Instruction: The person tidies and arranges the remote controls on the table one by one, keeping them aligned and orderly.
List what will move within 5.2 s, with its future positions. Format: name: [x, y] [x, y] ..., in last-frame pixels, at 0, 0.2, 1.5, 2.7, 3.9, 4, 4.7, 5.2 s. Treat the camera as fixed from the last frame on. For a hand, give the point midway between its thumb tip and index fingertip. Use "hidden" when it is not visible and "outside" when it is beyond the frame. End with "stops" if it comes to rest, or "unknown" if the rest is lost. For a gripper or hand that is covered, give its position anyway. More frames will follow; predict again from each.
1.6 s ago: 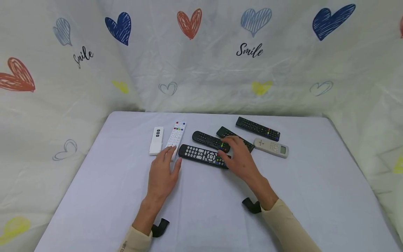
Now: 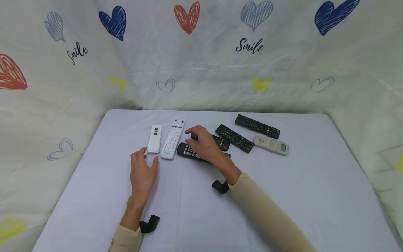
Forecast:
small white remote with three dark buttons: [154, 139] [154, 139] [154, 139] [154, 139] [154, 141] [154, 141] [152, 144] [146, 147]
left hand: [156, 154] [155, 154] [156, 153] [156, 152] [156, 153] [157, 153] [156, 155] [150, 160]
right hand: [191, 137] [189, 136] [172, 135] [164, 133] [161, 134] [161, 134] [159, 135] [154, 137]

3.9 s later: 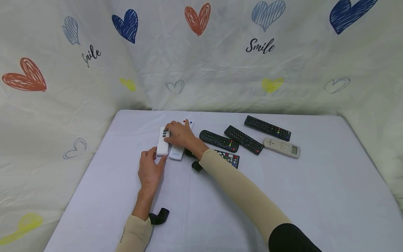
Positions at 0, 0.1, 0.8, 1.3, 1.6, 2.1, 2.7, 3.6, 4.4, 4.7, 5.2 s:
small white remote with three dark buttons: [163, 141] [163, 142] [162, 144] [156, 148] [154, 151] [150, 155] stops
left hand: [165, 153] [166, 153] [165, 155] [159, 160] [156, 164] [152, 169] [150, 170] [151, 164] [176, 157] stops
right hand: [170, 134] [170, 135] [168, 135] [163, 138] [161, 141] [158, 146] [155, 148] [167, 130] [186, 124] [190, 123] [191, 124]

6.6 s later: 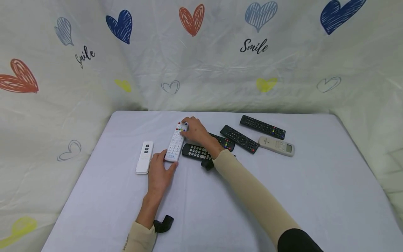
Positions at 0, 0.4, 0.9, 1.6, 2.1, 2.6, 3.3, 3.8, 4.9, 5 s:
long white remote with colored buttons: [176, 142] [175, 144] [173, 147] [168, 153] [167, 156] [166, 159] stops
left hand: [176, 157] [175, 159] [174, 163] [170, 171] [169, 175] [168, 177] [166, 178] [170, 172] [192, 162] [193, 161]
right hand: [186, 127] [185, 128] [182, 131] [176, 138] [174, 141] [172, 142] [171, 144] [174, 140] [204, 137] [206, 138]

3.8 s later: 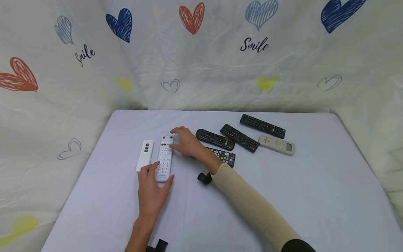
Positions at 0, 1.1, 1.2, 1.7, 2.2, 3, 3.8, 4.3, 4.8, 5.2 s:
left hand: [170, 171] [192, 161] [193, 160] [197, 157] [195, 155] [195, 154] [197, 154] [199, 157] [201, 160] [201, 161]
right hand: [174, 139] [204, 136] [206, 137] [215, 141] [225, 145] [229, 156] [234, 159] [235, 161] [237, 156] [237, 150]

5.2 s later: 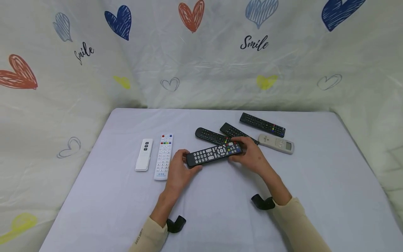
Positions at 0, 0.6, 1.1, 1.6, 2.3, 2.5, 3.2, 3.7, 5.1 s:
large black remote with white buttons: [214, 154] [215, 151] [214, 153] [211, 152] [206, 151] [204, 151] [196, 152] [192, 152] [186, 153]
left hand: [200, 160] [205, 163] [207, 167] [207, 167] [203, 169] [202, 170] [197, 171] [195, 171] [191, 172]
right hand: [236, 149] [239, 140] [236, 138] [230, 136] [221, 133] [219, 133] [209, 133] [204, 133] [194, 134]

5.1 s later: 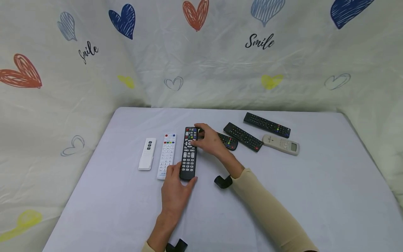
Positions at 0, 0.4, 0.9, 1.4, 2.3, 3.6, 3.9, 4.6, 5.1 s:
short black remote with rounded ends: [219, 139] [220, 139] [223, 140] [224, 141] [222, 141] [223, 144] [225, 145] [228, 146] [230, 149]
left hand: [195, 172] [194, 172] [196, 173] [196, 173] [204, 169] [218, 170] [221, 166] [222, 158] [221, 155]
right hand: [198, 134] [196, 135] [198, 136] [199, 137] [211, 128] [223, 137] [225, 138] [228, 141] [229, 144]

